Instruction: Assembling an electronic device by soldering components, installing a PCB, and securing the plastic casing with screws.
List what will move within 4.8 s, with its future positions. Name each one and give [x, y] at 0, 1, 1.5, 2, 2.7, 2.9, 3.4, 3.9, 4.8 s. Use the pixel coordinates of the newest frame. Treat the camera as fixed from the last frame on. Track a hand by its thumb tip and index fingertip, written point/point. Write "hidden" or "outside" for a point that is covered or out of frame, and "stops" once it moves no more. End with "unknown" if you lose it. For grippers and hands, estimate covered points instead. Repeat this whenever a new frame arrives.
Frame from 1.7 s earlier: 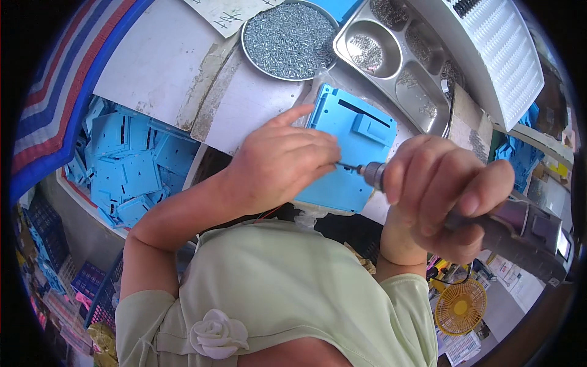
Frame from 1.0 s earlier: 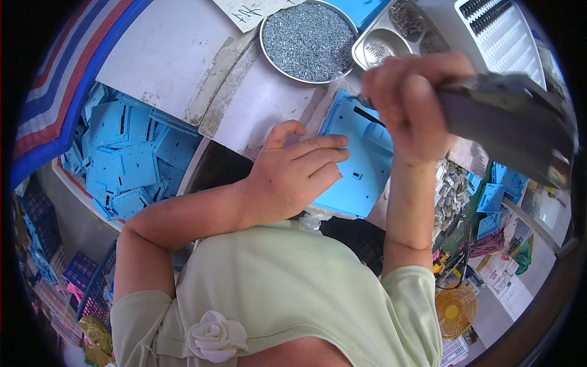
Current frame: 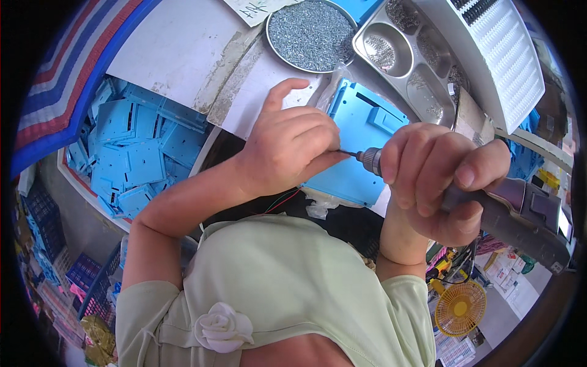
grey electric screwdriver: [504, 216] [443, 232] [484, 244] [473, 266] [416, 268] [496, 277] [484, 201] [504, 243] [515, 199]
left hand: [333, 157]/[336, 144] [302, 130]/[301, 120] [310, 170]/[312, 166] [308, 185]/[308, 178] [291, 135]/[317, 124] [344, 160]/[370, 154] [345, 158]/[369, 151] [379, 132]/[392, 108] [186, 52]/[181, 49]
right hand: [482, 229]/[476, 178] [316, 190]/[346, 172] [414, 267]/[415, 211] [404, 296]/[406, 241] [309, 245]/[335, 222] [459, 264]/[477, 237] [462, 177]/[461, 167] [493, 242]/[498, 216] [509, 195]/[504, 171]

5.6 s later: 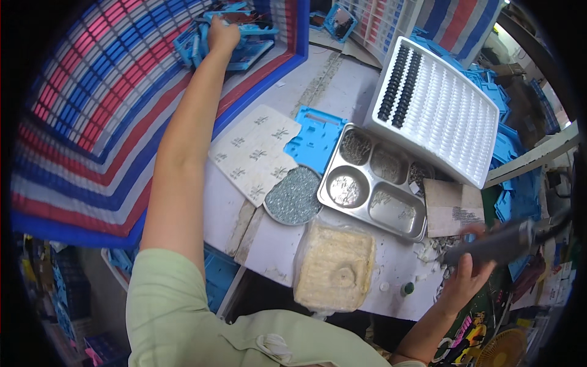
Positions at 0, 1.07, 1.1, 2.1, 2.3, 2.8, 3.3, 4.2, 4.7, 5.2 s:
grey electric screwdriver: [495, 246] [477, 172] stops
open blue casing with circuit board: [234, 20] [339, 259] [340, 260] [340, 263] [340, 264] [339, 262] [343, 259] [336, 271] [340, 263] [339, 263]
left hand: [235, 23]/[214, 15] [316, 301]/[331, 287] [316, 301]/[330, 287] [317, 304]/[329, 291] [318, 306]/[330, 293] [316, 305]/[320, 300] [284, 319]/[287, 312] [296, 302]/[298, 296] [298, 297]/[301, 290] [296, 297]/[300, 289]
right hand: [470, 257]/[496, 231] [367, 260]/[377, 265] [367, 260]/[376, 264] [362, 294]/[380, 257] [360, 306]/[371, 274] [334, 305]/[336, 291] [307, 302]/[311, 294] [405, 125]/[407, 121] [458, 121]/[458, 113] [354, 293]/[349, 288]

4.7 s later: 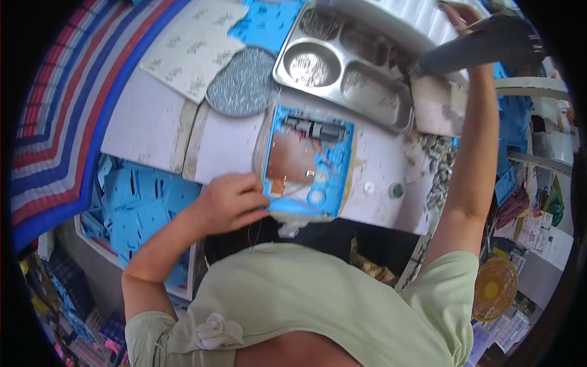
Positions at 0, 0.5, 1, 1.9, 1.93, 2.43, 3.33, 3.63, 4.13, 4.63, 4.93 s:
white plastic latch with stem: hidden hidden hidden [439, 153] [439, 152] [402, 160] [393, 120] [399, 134] [332, 221] [333, 238] [363, 240]
left hand: [262, 213]/[263, 203] [259, 214]/[261, 203] [255, 215]/[259, 204] [381, 90]/[380, 85] [382, 88]/[380, 85] [357, 70]/[363, 60] [374, 88]/[371, 83] [356, 124]/[333, 130] [316, 206]/[294, 225] [335, 204]/[321, 221] [324, 176]/[325, 169]
right hand: [442, 8]/[441, 1] [329, 198]/[323, 193] [362, 194]/[363, 183] [434, 159]/[440, 152] [433, 160]/[440, 152] [391, 165]/[398, 150] [378, 112]/[384, 108] [389, 141]/[395, 125] [336, 226]/[336, 218] [341, 249]/[338, 235] [361, 253]/[364, 227]

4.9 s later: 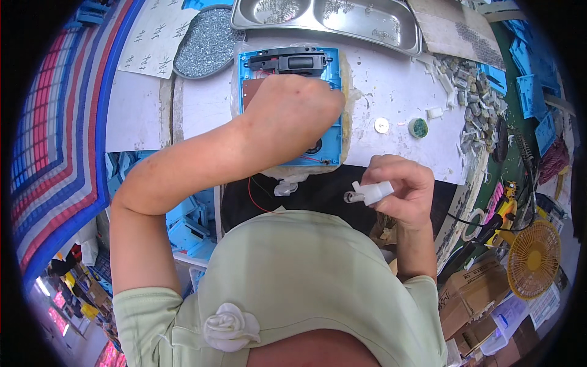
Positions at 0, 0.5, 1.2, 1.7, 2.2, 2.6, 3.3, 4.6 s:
white plastic latch with stem: [372, 192] [362, 132] [322, 116] [321, 114] [328, 117] stops
grey plastic button piece: hidden hidden hidden hidden hidden [466, 90] [480, 102] [448, 109]
left hand: [322, 117]/[320, 109] [316, 108]/[314, 101] [301, 101]/[301, 97] [295, 103]/[296, 98] [304, 95]/[312, 90] [405, 95]/[402, 83] [458, 25]/[451, 19] [448, 51]/[446, 53]
right hand: [374, 209]/[373, 174] [369, 145]/[374, 124] [340, 129]/[335, 113] [340, 133]/[340, 114] [470, 103]/[473, 93] [460, 100]/[467, 87] [475, 112]/[483, 94] [441, 115]/[450, 104]

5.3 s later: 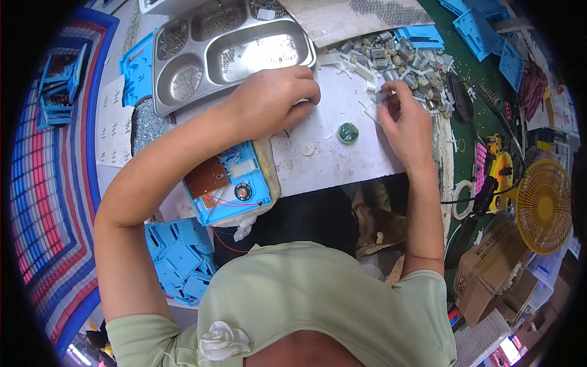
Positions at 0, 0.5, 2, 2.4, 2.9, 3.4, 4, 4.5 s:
grey plastic button piece: [383, 96] [359, 99] [410, 96] [413, 102] [356, 130] [289, 173] [257, 187] [245, 201]
left hand: [309, 107]/[309, 100] [320, 90]/[313, 93] [344, 6]/[345, 3] outside [239, 157]/[243, 147] [264, 200]/[259, 184] [252, 199]/[238, 183] [239, 204]/[229, 198]
right hand: [384, 106]/[385, 91] [355, 111]/[367, 88] [403, 111]/[415, 84] [402, 116]/[414, 92] [362, 138]/[356, 122] [293, 187]/[287, 152] [266, 199]/[249, 163] [256, 208]/[237, 197]

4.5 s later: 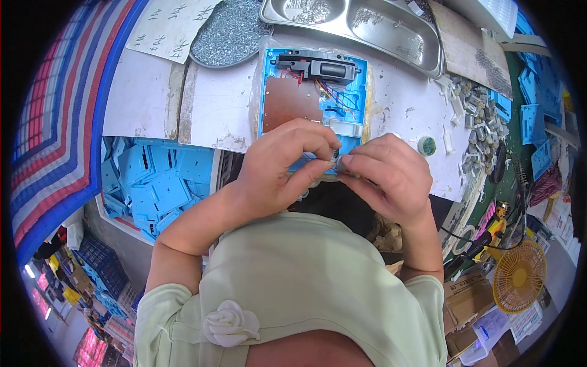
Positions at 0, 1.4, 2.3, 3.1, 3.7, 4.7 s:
grey plastic button piece: [342, 163] [387, 102] [350, 100] hidden hidden hidden
left hand: [326, 163]/[327, 152] [320, 105]/[324, 96] [278, 88]/[279, 81] [288, 98]/[284, 91] [306, 101]/[312, 83] [311, 93]/[318, 85]
right hand: [342, 174]/[347, 157] [383, 112]/[388, 90] [356, 106]/[353, 87] [318, 94]/[316, 85] [340, 100]/[345, 88] [340, 99]/[344, 91]

